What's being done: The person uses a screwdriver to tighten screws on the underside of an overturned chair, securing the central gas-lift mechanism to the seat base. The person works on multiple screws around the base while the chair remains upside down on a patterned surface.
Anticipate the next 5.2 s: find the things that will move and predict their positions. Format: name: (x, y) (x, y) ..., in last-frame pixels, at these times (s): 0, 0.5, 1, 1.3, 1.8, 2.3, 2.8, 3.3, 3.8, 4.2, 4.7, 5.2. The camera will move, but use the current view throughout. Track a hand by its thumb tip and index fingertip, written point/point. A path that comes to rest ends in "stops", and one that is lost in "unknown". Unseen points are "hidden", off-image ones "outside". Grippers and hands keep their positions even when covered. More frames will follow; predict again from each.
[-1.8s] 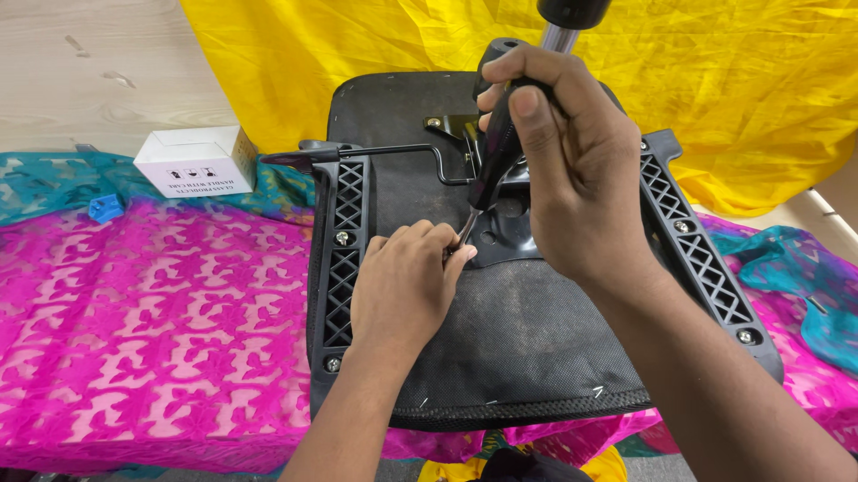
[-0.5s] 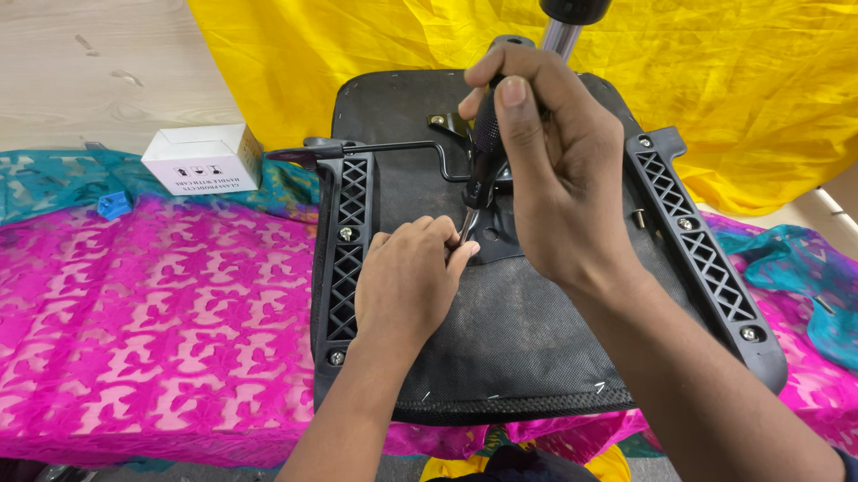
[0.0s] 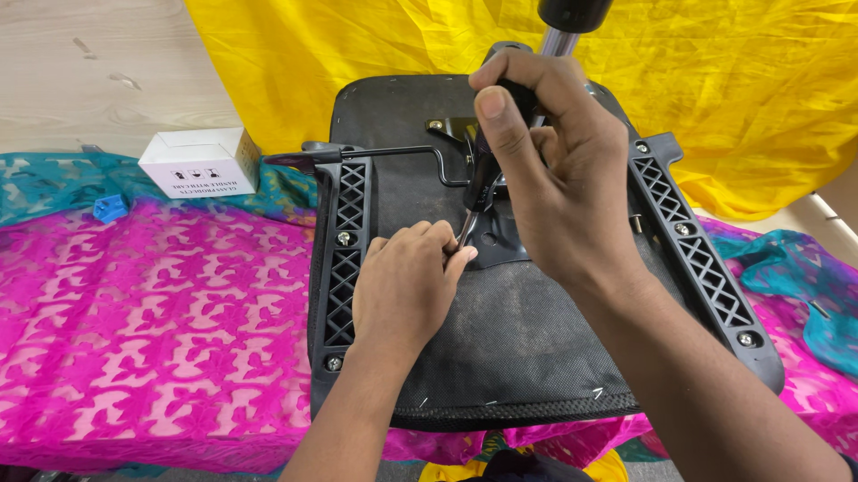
right hand: (494, 99)/(477, 87) (501, 98)/(480, 86) (518, 98)/(473, 82) (522, 98)/(487, 82) (495, 109)/(479, 86) (493, 99)/(473, 79) (509, 99)/(479, 85) (484, 95)/(464, 72) (512, 91)/(476, 91) (500, 106)/(474, 84) (475, 107)/(458, 78) (505, 97)/(475, 87)

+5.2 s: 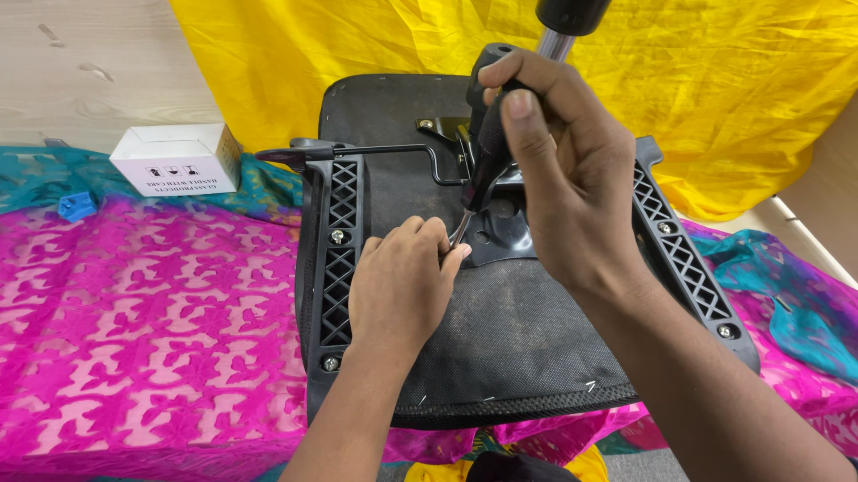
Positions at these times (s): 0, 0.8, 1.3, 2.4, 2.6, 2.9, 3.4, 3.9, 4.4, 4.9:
black-handled screwdriver: (489, 163) (510, 159) (507, 159) (492, 161) (500, 159) (511, 156) (509, 152) (508, 155) (498, 159) (493, 164)
right hand: (515, 91)/(483, 81) (559, 89)/(521, 80) (528, 100)/(506, 86) (528, 105)/(493, 91) (523, 99)/(502, 77) (549, 95)/(511, 82) (540, 90)/(502, 73) (539, 94)/(505, 76) (523, 104)/(496, 85) (510, 113)/(483, 86)

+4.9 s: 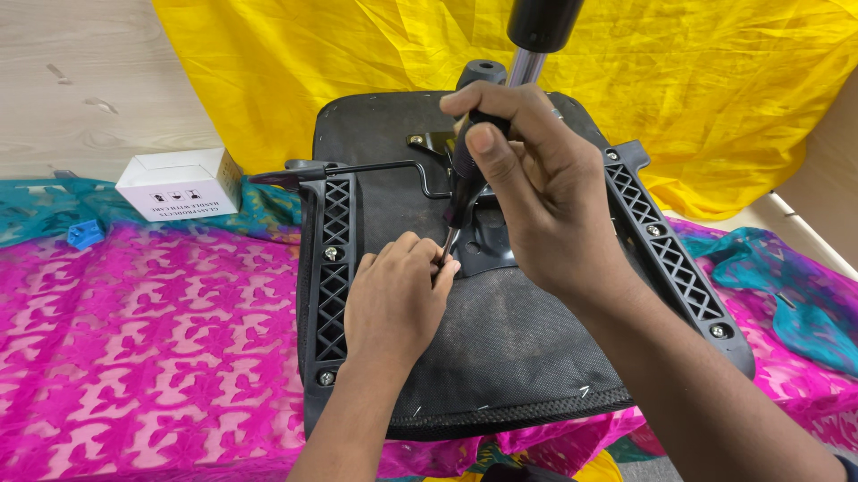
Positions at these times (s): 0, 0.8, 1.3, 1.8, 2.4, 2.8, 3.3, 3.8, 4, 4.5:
black-handled screwdriver: (466, 182) (471, 181) (478, 176) (485, 170) (484, 169) (480, 172) (472, 180) (476, 183) (481, 185) (500, 184)
right hand: (478, 134)/(453, 109) (490, 123)/(462, 111) (502, 115)/(477, 97) (504, 103)/(481, 84) (523, 110)/(490, 86) (517, 120)/(483, 97) (491, 138)/(473, 110) (515, 124)/(476, 114) (509, 128)/(474, 118) (532, 107)/(517, 151)

